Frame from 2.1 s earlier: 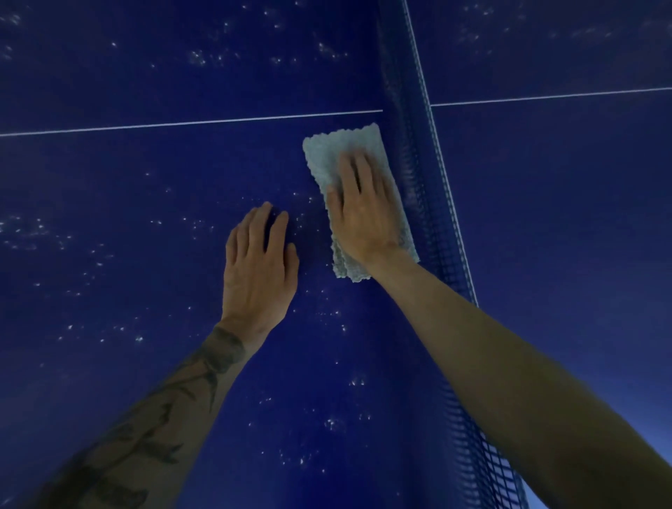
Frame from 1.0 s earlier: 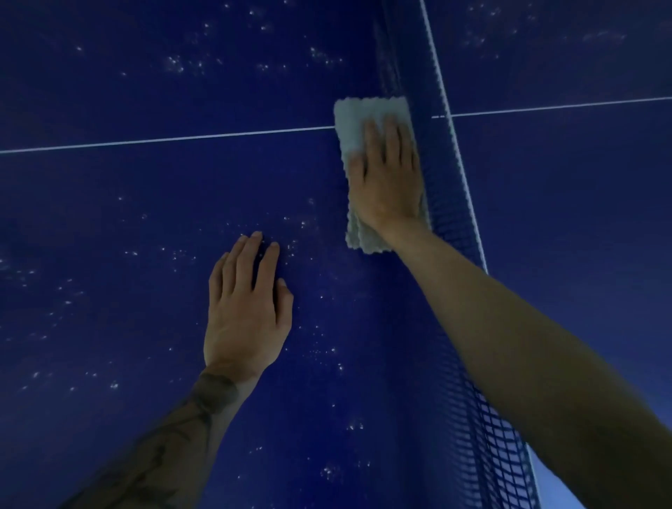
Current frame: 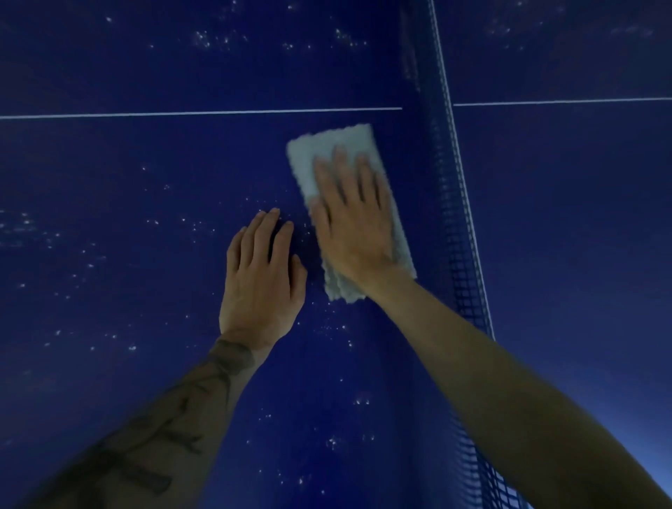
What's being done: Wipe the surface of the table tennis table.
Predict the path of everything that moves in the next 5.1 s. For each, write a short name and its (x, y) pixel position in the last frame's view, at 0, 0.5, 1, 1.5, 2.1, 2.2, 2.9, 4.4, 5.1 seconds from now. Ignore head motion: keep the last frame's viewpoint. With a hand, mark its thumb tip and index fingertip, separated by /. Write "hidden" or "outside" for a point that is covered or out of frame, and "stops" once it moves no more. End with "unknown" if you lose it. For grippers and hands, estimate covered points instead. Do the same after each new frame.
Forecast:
light grey folded cleaning cloth: (352, 211) (371, 254) (386, 280) (396, 268) (397, 259) (355, 294) (410, 327) (383, 383) (392, 462)
left hand: (289, 253)/(280, 223) (284, 258)/(275, 231) (259, 338)/(238, 302) (257, 338)/(236, 302) (257, 337)/(236, 301) (258, 338)/(237, 302) (256, 338)/(242, 302) (248, 428)/(231, 383) (242, 427)/(229, 386)
right hand: (318, 196)/(328, 156) (337, 242)/(341, 200) (349, 266)/(356, 222) (362, 251)/(376, 209) (369, 238)/(394, 203) (321, 279)/(335, 235) (381, 305)/(398, 263) (353, 361)/(375, 317) (356, 443)/(361, 390)

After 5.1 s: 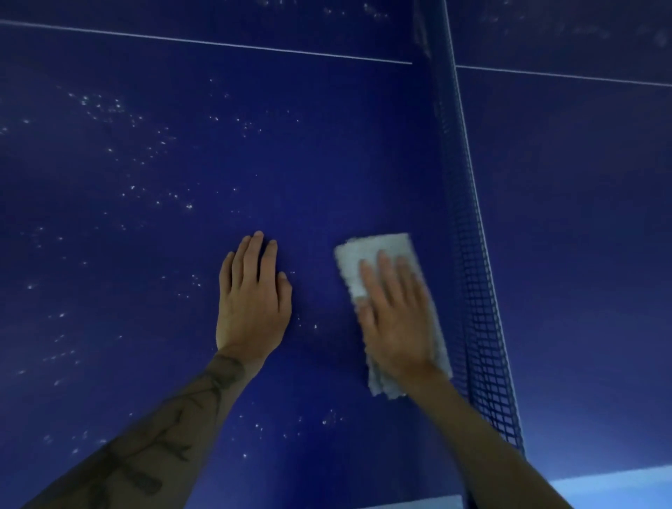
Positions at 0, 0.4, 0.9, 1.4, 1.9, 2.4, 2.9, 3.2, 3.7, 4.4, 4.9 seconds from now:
light grey folded cleaning cloth: (394, 314) (348, 337) (349, 371) (363, 388) (403, 423) (417, 444) (384, 453) (261, 450) (219, 444) (300, 340) (283, 282)
left hand: (274, 272)/(264, 244) (252, 332)/(238, 297) (251, 333)/(239, 298) (251, 335)/(240, 300) (245, 395)/(235, 355) (243, 396)/(234, 356) (239, 391)/(231, 357) (161, 384)/(154, 348) (129, 373)/(131, 333) (130, 371)/(135, 330) (127, 323)/(130, 293)
right hand: (364, 297)/(371, 259) (317, 324)/(321, 283) (319, 357)/(323, 313) (332, 373)/(336, 329) (372, 405)/(382, 360) (386, 424)/(400, 379) (358, 429)/(380, 385) (227, 435)/(246, 384) (187, 430)/(202, 380) (278, 318)/(307, 285) (254, 263)/(277, 228)

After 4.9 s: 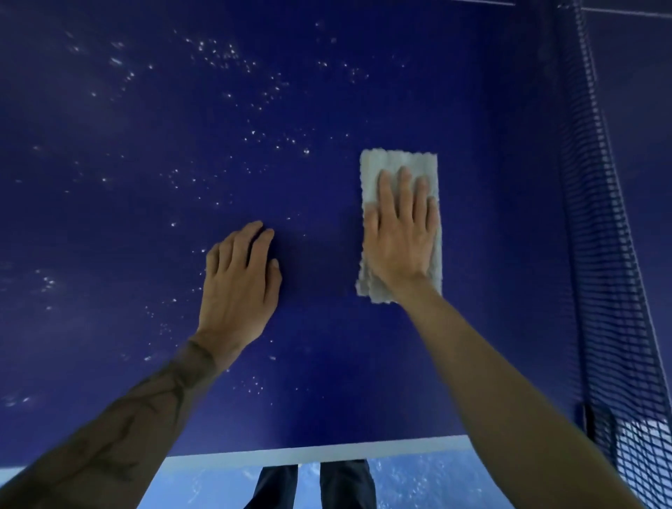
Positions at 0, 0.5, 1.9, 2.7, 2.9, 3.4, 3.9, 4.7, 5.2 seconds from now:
light grey folded cleaning cloth: (400, 226) (405, 180) (390, 77) (352, 72) (331, 40) (310, 59) (277, 100) (284, 41) (274, 73)
left hand: (267, 258)/(261, 233) (266, 202)/(253, 173) (267, 201)/(252, 176) (266, 202)/(251, 177) (266, 202)/(253, 176) (267, 201)/(253, 177) (259, 200)/(249, 173) (195, 189)/(182, 164) (195, 189)/(182, 164)
right hand: (375, 206)/(394, 173) (380, 160)/(400, 128) (365, 56)/(385, 27) (322, 59)/(324, 25) (300, 22)/outside (278, 43)/(288, 9) (242, 86)/(251, 49) (251, 21)/outside (240, 54)/(252, 20)

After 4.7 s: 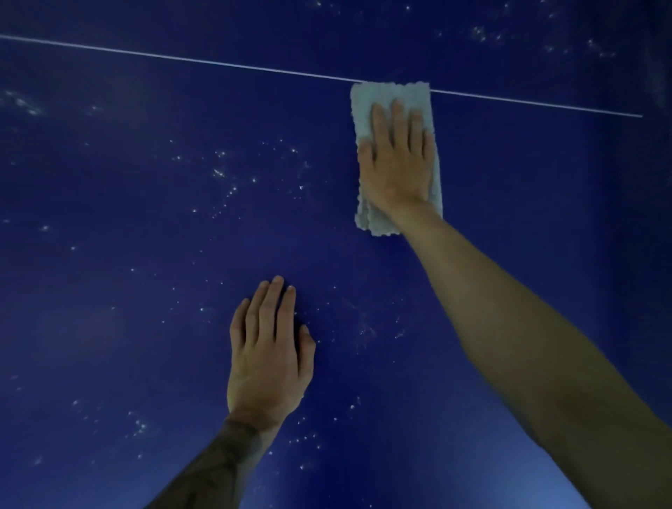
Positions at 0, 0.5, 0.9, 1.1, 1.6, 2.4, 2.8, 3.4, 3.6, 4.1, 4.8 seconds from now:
light grey folded cleaning cloth: (397, 157) (387, 196) (412, 233) (349, 297) (372, 333) (341, 349) (361, 331) (344, 425) (419, 395) (405, 419) outside
left hand: (298, 325)/(282, 290) (298, 325)/(282, 290) (296, 324)/(280, 289) (294, 325)/(278, 289) (293, 326)/(280, 287) (253, 419)/(237, 380) (252, 418)/(237, 380) (251, 419)/(237, 378) (252, 421)/(237, 380) (246, 421)/(239, 383) (217, 507)/(213, 455)
right hand: (368, 139)/(385, 101) (355, 178)/(369, 138) (384, 210)/(406, 174) (317, 288)/(320, 243) (342, 319)/(345, 275) (308, 336)/(319, 289) (328, 313)/(346, 269) (310, 415)/(311, 366) (392, 372)/(412, 328) (380, 397)/(403, 352) outside/(290, 463)

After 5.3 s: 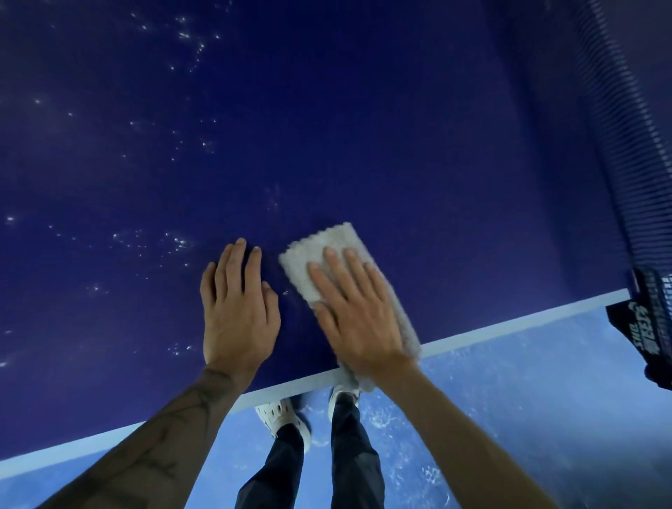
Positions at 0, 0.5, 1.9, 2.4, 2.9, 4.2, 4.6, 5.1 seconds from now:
light grey folded cleaning cloth: (351, 305) (354, 309) (232, 272) (230, 222) (241, 176) (182, 71) (180, 21) (159, 16)
left hand: (258, 283)/(246, 252) (254, 284)/(248, 254) (138, 233)/(127, 201) (135, 230)/(131, 202) (112, 147)/(93, 121) (120, 132)/(102, 110) stops
right hand: (321, 299)/(318, 258) (326, 299)/(326, 259) (201, 261)/(205, 220) (196, 215)/(194, 174) (206, 171)/(201, 133) (145, 64)/(142, 27) (139, 6)/outside (115, 3)/outside

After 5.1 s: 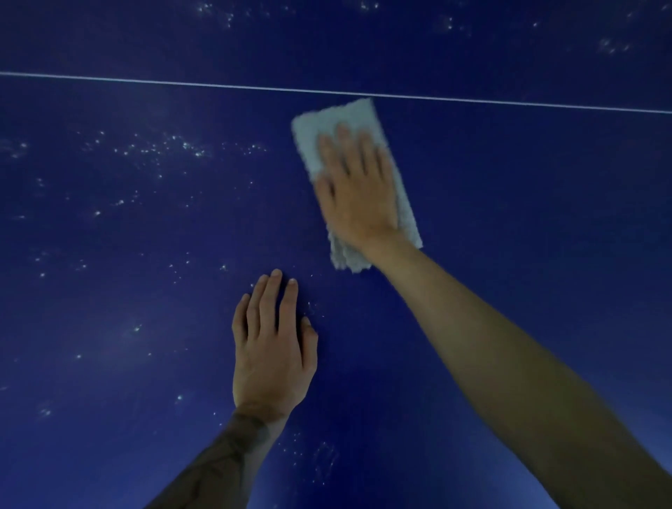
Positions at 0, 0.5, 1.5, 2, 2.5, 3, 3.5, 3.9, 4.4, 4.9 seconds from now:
light grey folded cleaning cloth: (357, 184) (322, 203) (280, 221) (322, 248) (355, 257) (346, 262) (330, 272) (326, 313) (341, 332) (340, 364)
left hand: (298, 317)/(283, 282) (297, 317)/(285, 283) (223, 321)/(208, 286) (223, 320)/(207, 285) (221, 322)/(206, 287) (220, 321)/(206, 288) (197, 369)/(190, 338) (182, 399)/(174, 360) stops
right hand: (320, 173)/(328, 131) (286, 200)/(288, 157) (243, 221)/(233, 177) (288, 243)/(284, 197) (320, 241)/(331, 198) (314, 244)/(330, 202) (296, 254)/(317, 212) (292, 299)/(299, 252) (311, 310)/(329, 266) (311, 339)/(335, 295)

